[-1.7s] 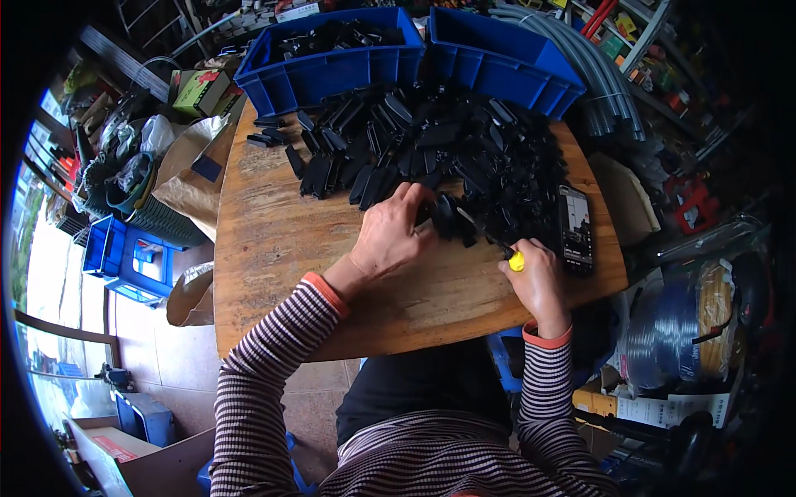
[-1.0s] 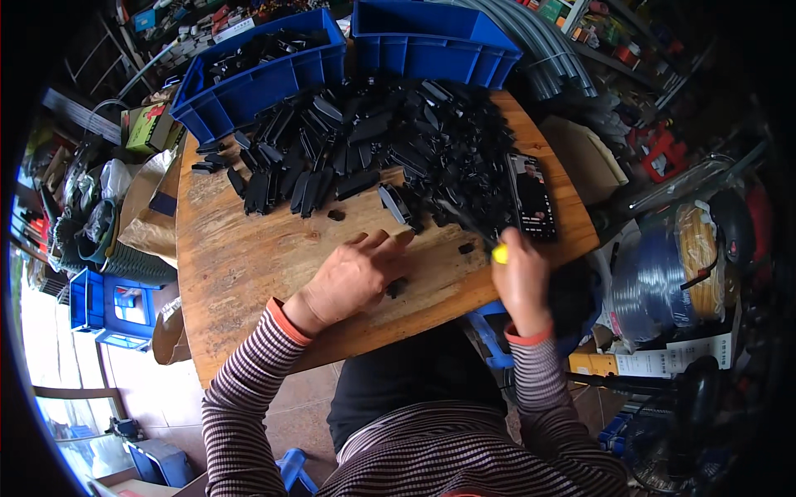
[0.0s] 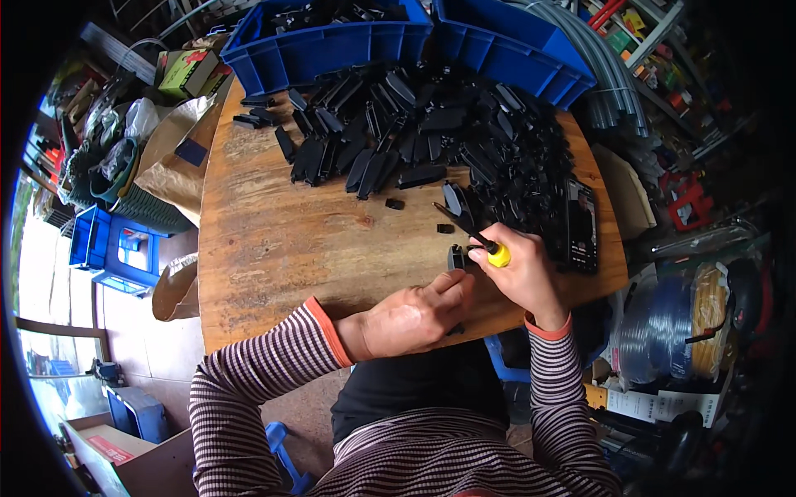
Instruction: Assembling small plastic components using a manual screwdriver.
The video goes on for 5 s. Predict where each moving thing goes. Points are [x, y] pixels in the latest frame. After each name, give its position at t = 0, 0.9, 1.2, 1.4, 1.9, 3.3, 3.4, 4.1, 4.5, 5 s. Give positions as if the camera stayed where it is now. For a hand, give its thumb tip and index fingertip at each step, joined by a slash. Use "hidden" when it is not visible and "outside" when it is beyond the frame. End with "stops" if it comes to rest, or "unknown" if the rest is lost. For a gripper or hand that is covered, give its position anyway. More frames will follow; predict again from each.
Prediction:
yellow-handled screwdriver: [498, 255] [555, 221] [555, 224] [494, 269] [460, 241] [451, 176] [480, 174] [462, 213] [502, 237] [509, 249]
black plastic housing: [456, 263] [463, 266] [463, 275] [425, 241] [310, 141] hidden hidden hidden hidden hidden
black plastic housing: [422, 176] [422, 176] [422, 176] [422, 176] [422, 176] [422, 176] [416, 177] [415, 230] [429, 260] [423, 269]
left hand: [441, 321]/[467, 291] [446, 329]/[466, 302] [454, 313]/[485, 284] [409, 257]/[430, 224] [335, 157]/[336, 136] [387, 181]/[393, 154] [387, 188]/[396, 159] [397, 238]/[413, 210] [410, 255]/[432, 236] [397, 284]/[428, 263]
right hand: [474, 252]/[483, 242] [471, 221]/[470, 205] [515, 217]/[518, 213] [475, 267]/[481, 256] [436, 241]/[446, 226] [427, 185]/[442, 174] [448, 182]/[463, 173] [448, 218]/[461, 209] [471, 235]/[484, 231] [482, 244]/[492, 237]

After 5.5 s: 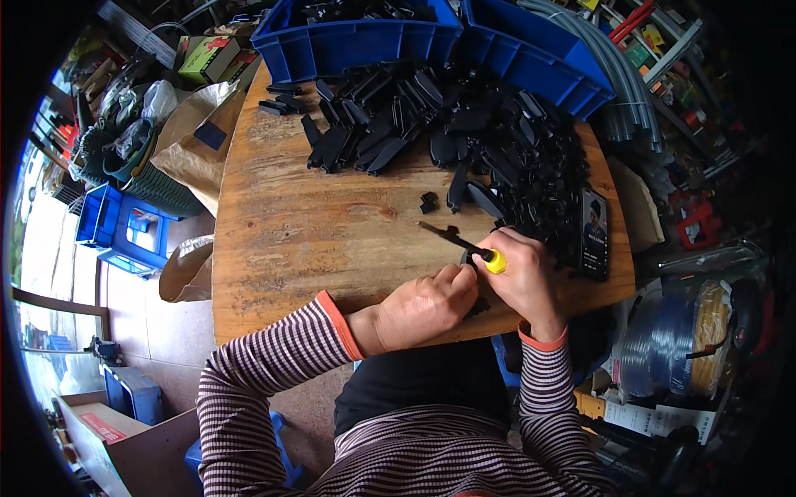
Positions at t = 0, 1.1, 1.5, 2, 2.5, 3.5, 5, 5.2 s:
yellow-handled screwdriver: [494, 261] [507, 240] [514, 231] [531, 257] [515, 263] [485, 268] [520, 251] [518, 270]
black plastic housing: [470, 267] [474, 293] hidden hidden hidden hidden hidden hidden
black plastic housing: hidden hidden [394, 149] [460, 200] [469, 291] [464, 270] [387, 75] hidden
left hand: [451, 307]/[470, 281] [456, 301]/[485, 280] [391, 161]/[397, 140] [443, 202]/[459, 188] [450, 315]/[466, 303] [459, 309]/[466, 298] [372, 64]/[377, 35] [389, 174]/[399, 154]
right hand: [481, 257]/[487, 246] [496, 237]/[505, 229] [504, 233]/[508, 221] [515, 252]/[520, 242] [494, 256]/[503, 249] [484, 263]/[479, 256] [502, 252]/[511, 239] [502, 263]/[512, 257]

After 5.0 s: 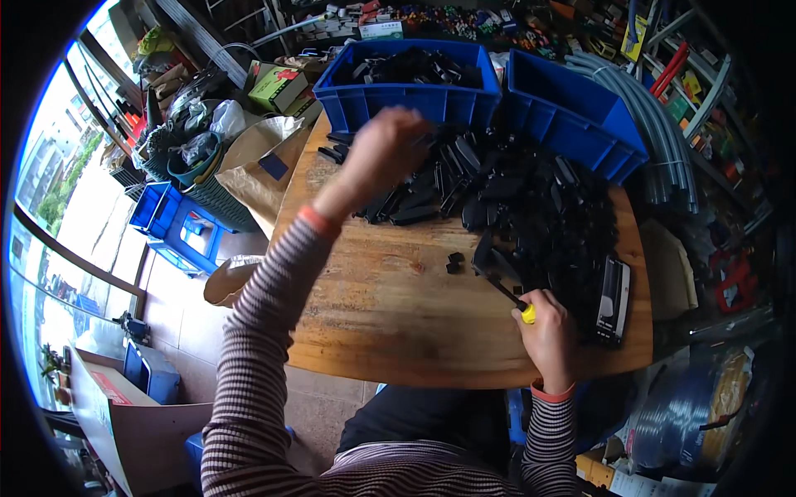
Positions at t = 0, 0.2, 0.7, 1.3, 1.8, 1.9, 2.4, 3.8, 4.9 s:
yellow-handled screwdriver: [529, 313] [522, 330] [522, 315] [479, 316] [502, 265] [531, 267] [519, 287] [543, 251] [457, 267]
black plastic housing: [414, 214] [414, 222] [472, 308] [469, 310] [473, 311] [465, 302] hidden hidden hidden
black plastic housing: hidden hidden hidden hidden hidden hidden [387, 196] [466, 298] [468, 314]
left hand: [404, 128]/[408, 100] [414, 231]/[425, 214] [458, 344]/[482, 332] [451, 356]/[465, 334] [450, 348]/[473, 330] [454, 340]/[480, 326] [378, 209]/[386, 191] [444, 347]/[458, 337] [447, 347]/[465, 335]
right hand: [512, 312]/[521, 301] [509, 323]/[518, 318] [505, 304]/[513, 297] [480, 307]/[474, 299] [478, 257]/[483, 254] [494, 262]/[498, 258] [513, 292]/[513, 278] [470, 256]/[474, 252] [446, 270]/[451, 259]

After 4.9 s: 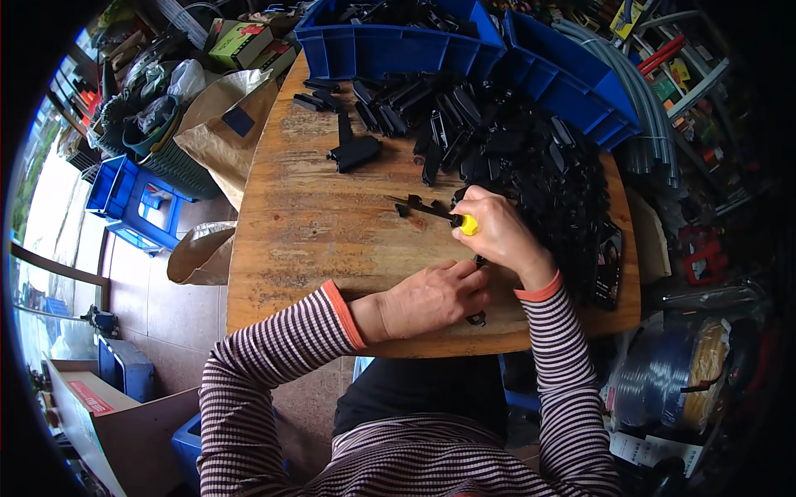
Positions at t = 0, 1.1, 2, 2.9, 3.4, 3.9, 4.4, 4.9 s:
yellow-handled screwdriver: [466, 224] [496, 272] [548, 262] [552, 273] [501, 261] [571, 207] [554, 276] [558, 290]
black plastic housing: hidden hidden hidden [488, 277] [479, 268] [482, 263] [478, 276] [349, 128]
left hand: [458, 309]/[477, 295] [464, 318]/[479, 299] [450, 276]/[474, 259] [478, 266]/[503, 254] [465, 311]/[481, 294] [457, 318]/[480, 298] [460, 280]/[480, 262] [370, 145]/[358, 124]
right hand: [455, 226]/[461, 215] [491, 266]/[490, 257] [531, 259]/[539, 250] [533, 265]/[540, 259] [490, 258]/[489, 248] [489, 218]/[494, 211] [544, 271]/[552, 265] [547, 286]/[557, 283]

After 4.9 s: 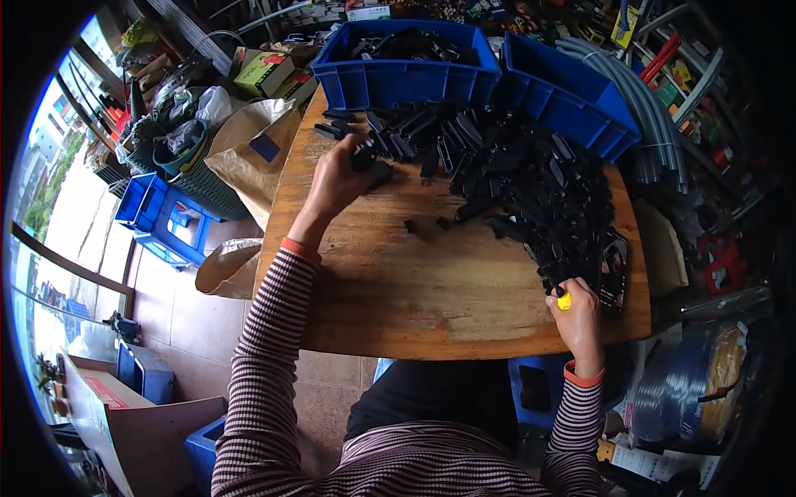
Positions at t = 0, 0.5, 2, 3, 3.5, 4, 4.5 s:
yellow-handled screwdriver: [563, 299] [565, 296] [536, 285] [508, 283] [569, 240] [592, 234] [561, 273]
black plastic housing: [377, 175] [402, 189] [473, 295] [495, 294] [494, 286] [496, 289] [442, 97]
left hand: [383, 168]/[372, 150] [392, 196]/[404, 177] [465, 309]/[476, 283] [464, 330]/[491, 310] [465, 330]/[488, 310] [479, 315]/[493, 291] [445, 112]/[437, 86]
right hand: [552, 297]/[562, 293] [547, 298]/[560, 294] [523, 282]/[530, 272] [503, 282]/[506, 273] [533, 222]/[540, 227] [559, 212]/[564, 219] [544, 246]/[555, 253]

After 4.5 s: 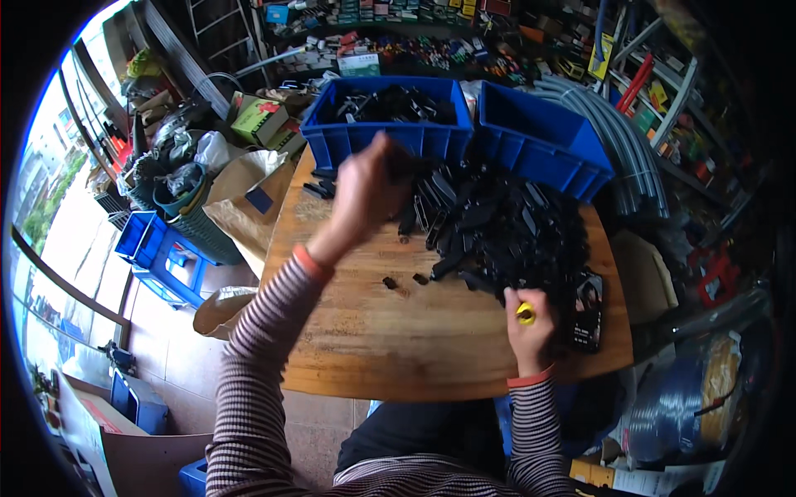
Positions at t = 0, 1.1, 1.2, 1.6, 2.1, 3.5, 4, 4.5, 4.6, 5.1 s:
yellow-handled screwdriver: [526, 313] [455, 289] [396, 279] [420, 296] [387, 303] [495, 320] [484, 334] [533, 286] [523, 299] [511, 312]
black plastic housing: hidden [367, 295] [368, 320] [434, 348] [428, 348] [462, 327] [463, 329] [463, 326] [463, 322] hidden
left hand: [409, 171]/[400, 147] [371, 306]/[372, 289] [370, 329]/[373, 314] [417, 363]/[427, 350] [422, 369]/[439, 348] [450, 371]/[473, 348] [449, 377]/[466, 356] [454, 368]/[477, 351] [457, 361]/[477, 351] [429, 267]/[434, 252]
right hand: [508, 290]/[520, 294] [445, 286]/[445, 275] [401, 277]/[397, 270] [419, 290]/[419, 292] [394, 296]/[387, 288] [481, 314]/[485, 307] [473, 328]/[473, 322] [494, 278]/[501, 278] [502, 298]/[511, 291] [501, 315]/[509, 306]

